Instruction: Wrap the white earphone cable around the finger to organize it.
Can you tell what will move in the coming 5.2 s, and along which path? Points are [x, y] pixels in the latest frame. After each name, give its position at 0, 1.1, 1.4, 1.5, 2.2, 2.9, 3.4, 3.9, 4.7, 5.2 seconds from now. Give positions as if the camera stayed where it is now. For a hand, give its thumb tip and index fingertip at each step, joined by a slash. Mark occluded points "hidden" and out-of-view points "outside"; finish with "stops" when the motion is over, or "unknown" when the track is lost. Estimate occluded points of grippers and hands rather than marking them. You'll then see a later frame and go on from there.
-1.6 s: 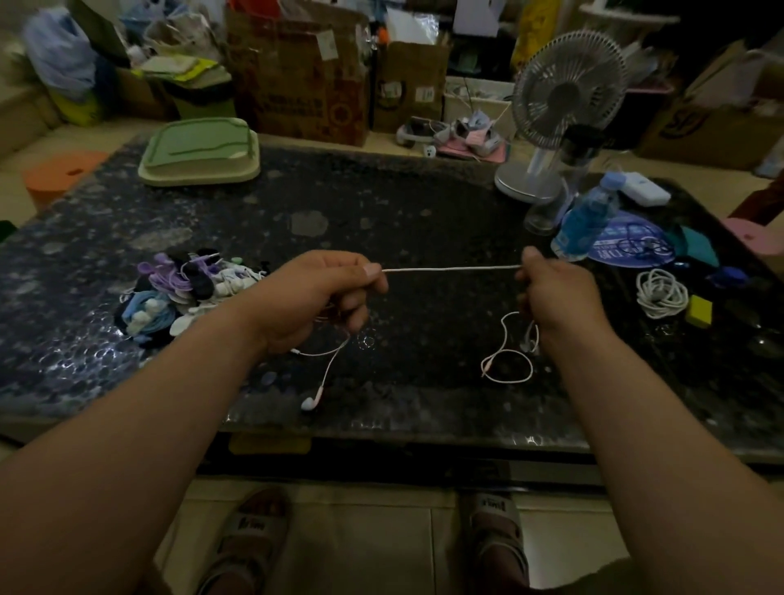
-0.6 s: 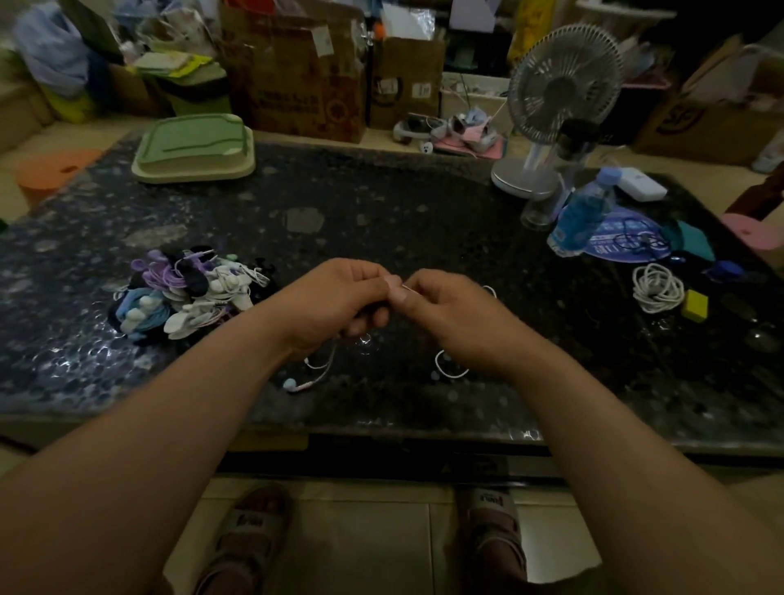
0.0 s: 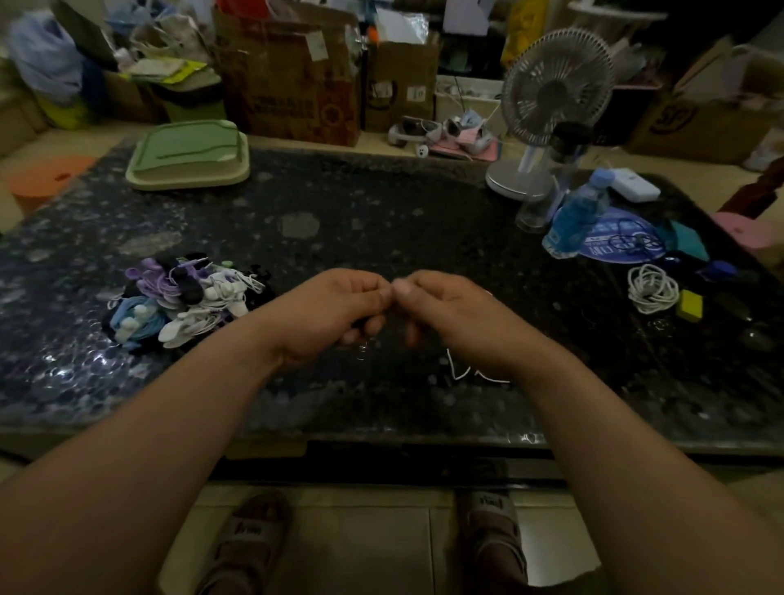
white earphone cable: [398, 301] [392, 301] [386, 307] [394, 309] [391, 290] [416, 351] [398, 277] [408, 299] [388, 280] [427, 336]
left hand: [390, 294]/[399, 315] [393, 293]/[399, 253] [382, 302]/[398, 258] [392, 317]/[414, 281] [392, 296]/[408, 255] [411, 358]/[443, 338] [393, 284]/[409, 248] [398, 315]/[419, 271] [383, 288]/[393, 251] [421, 352]/[448, 338]
right hand: [395, 286]/[390, 311] [404, 328]/[390, 345] [399, 318]/[397, 331] [402, 318]/[402, 324] [404, 312]/[399, 333] [428, 309]/[424, 304] [399, 307]/[383, 321] [410, 322]/[412, 330] [390, 323]/[382, 347] [435, 302]/[431, 296]

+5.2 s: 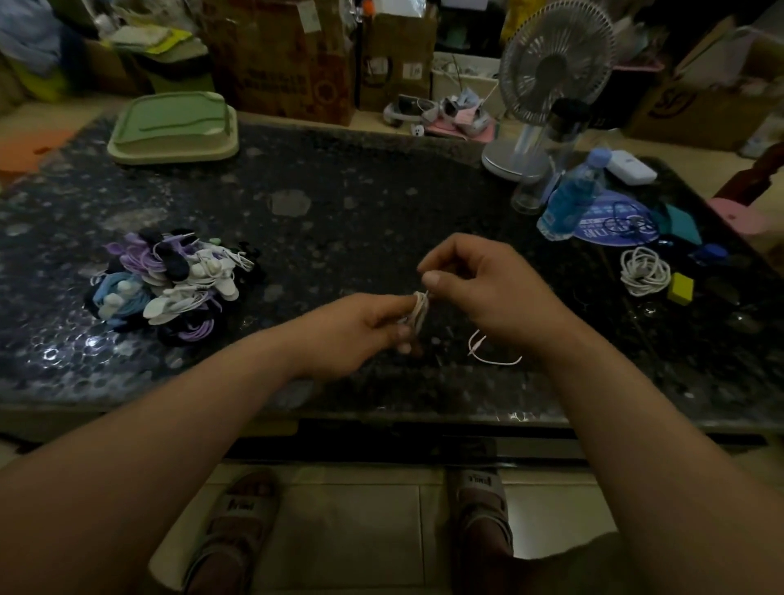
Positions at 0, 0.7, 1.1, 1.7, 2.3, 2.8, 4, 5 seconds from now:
white earphone cable: [418, 313] [394, 277] [422, 310] [414, 283] [415, 273] [396, 259] [432, 332] [405, 342]
left hand: [411, 329]/[439, 316] [388, 286]/[405, 257] [422, 328]/[440, 330] [406, 279]/[453, 279] [417, 282]/[435, 255] [392, 260]/[403, 221] [422, 346]/[448, 331] [397, 363]/[417, 353]
right hand: [426, 278]/[422, 273] [396, 302]/[396, 320] [436, 283]/[435, 281] [424, 272]/[399, 277] [416, 288]/[400, 300] [395, 306]/[386, 315] [434, 290]/[436, 292] [419, 294]/[411, 295]

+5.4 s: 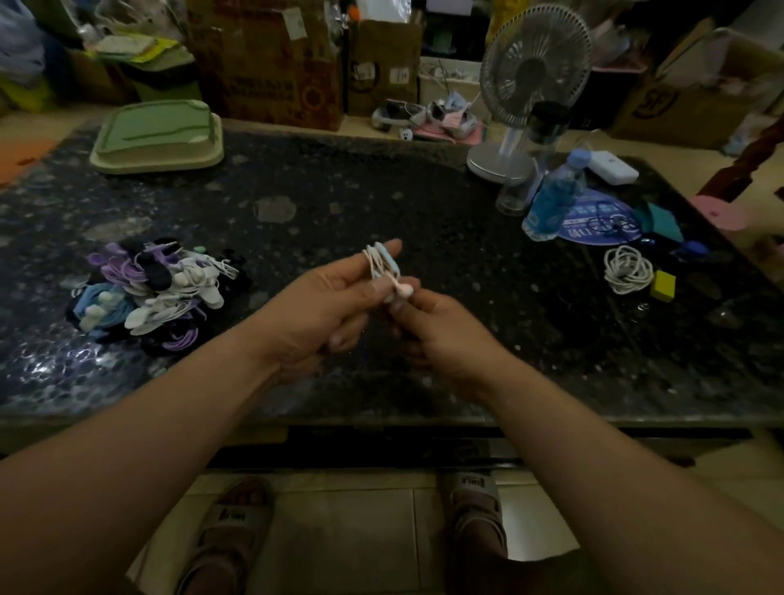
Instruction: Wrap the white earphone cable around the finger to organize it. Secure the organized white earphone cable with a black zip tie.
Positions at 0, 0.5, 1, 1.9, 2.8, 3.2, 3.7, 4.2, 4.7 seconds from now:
white earphone cable: [386, 269] [369, 285] [384, 302] [371, 323] [425, 317] [473, 312] [470, 301] [419, 302] [416, 284]
black cable tie: hidden hidden hidden hidden hidden hidden hidden [527, 322] [447, 305]
left hand: [390, 288]/[401, 250] [372, 300]/[386, 267] [390, 327]/[410, 316] [386, 285]/[388, 314] [428, 280]/[448, 294] [470, 283]/[490, 305] [463, 275]/[473, 303] [413, 275]/[422, 306] [407, 258]/[424, 280]
right hand: [387, 296]/[374, 311] [371, 340]/[374, 364] [397, 304]/[396, 303] [397, 274]/[391, 309] [441, 258]/[433, 297] [488, 265]/[475, 300] [550, 309]/[564, 301] [518, 328]/[536, 316] [433, 289]/[431, 293]

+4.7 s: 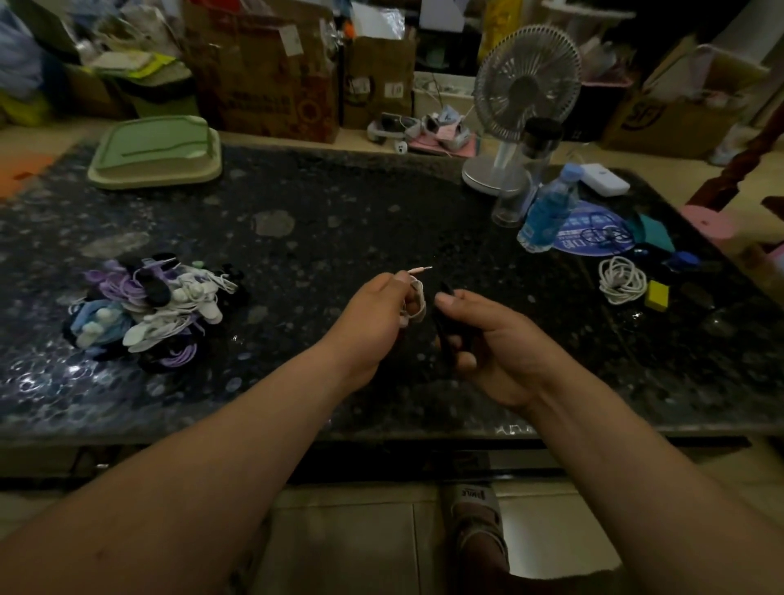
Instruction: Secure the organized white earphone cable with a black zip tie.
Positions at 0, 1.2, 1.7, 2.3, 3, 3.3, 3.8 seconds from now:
white earphone cable: [415, 298] [445, 294] [455, 293] [441, 315] [414, 299] [412, 324] [419, 312]
black cable tie: [446, 319] [450, 328] [460, 324] [450, 341] [424, 315] stops
left hand: [406, 272]/[422, 294] [438, 288]/[442, 305] [448, 289]/[458, 303] [449, 310]/[446, 329] [412, 294]/[421, 315] [419, 296]/[430, 317] [427, 305]/[432, 306]
right hand: [432, 304]/[430, 308] [451, 294]/[429, 305] [455, 274]/[434, 298] [448, 313]/[425, 321] [415, 329]/[415, 311] [421, 323]/[431, 317] [428, 323]/[458, 319]

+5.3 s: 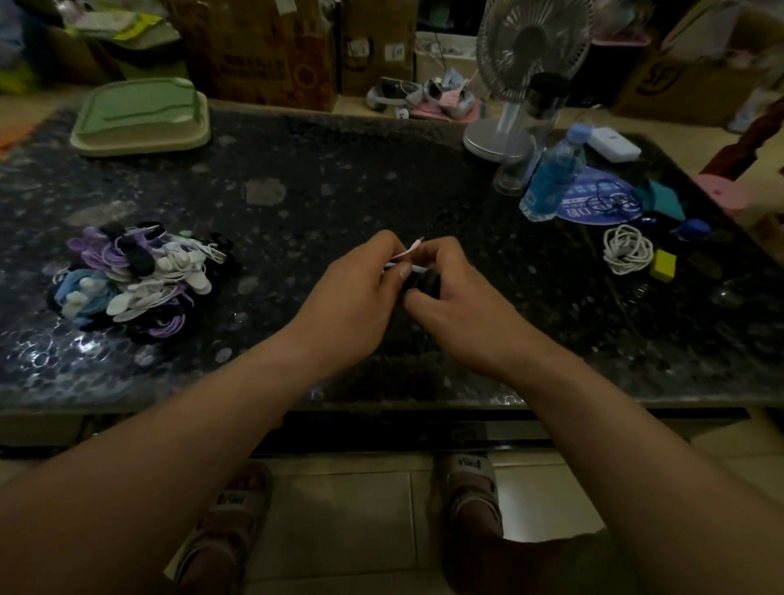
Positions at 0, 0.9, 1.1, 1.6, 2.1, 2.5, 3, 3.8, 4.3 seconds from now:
white earphone cable: [405, 261] [410, 274] [417, 270] [415, 272] [395, 272] [378, 278] [371, 293] [391, 294] [393, 306]
black cable tie: [423, 283] [395, 279] [396, 273] [396, 268] [379, 279] [368, 287] [371, 293] [375, 325] hidden
left hand: [405, 262]/[408, 274] [394, 268]/[411, 272] [382, 275]/[409, 266] [373, 254]/[414, 247] [367, 245]/[399, 256] [361, 243]/[383, 252] [370, 269]/[392, 256] [396, 319]/[403, 312] [406, 333]/[409, 328]
right hand: [403, 289]/[410, 257] [394, 304]/[404, 285] [396, 299]/[404, 270] [389, 276]/[388, 276] [401, 273]/[392, 275] [417, 274]/[403, 276] [402, 295]/[388, 289] [404, 291]/[403, 285] [400, 304]/[414, 303]

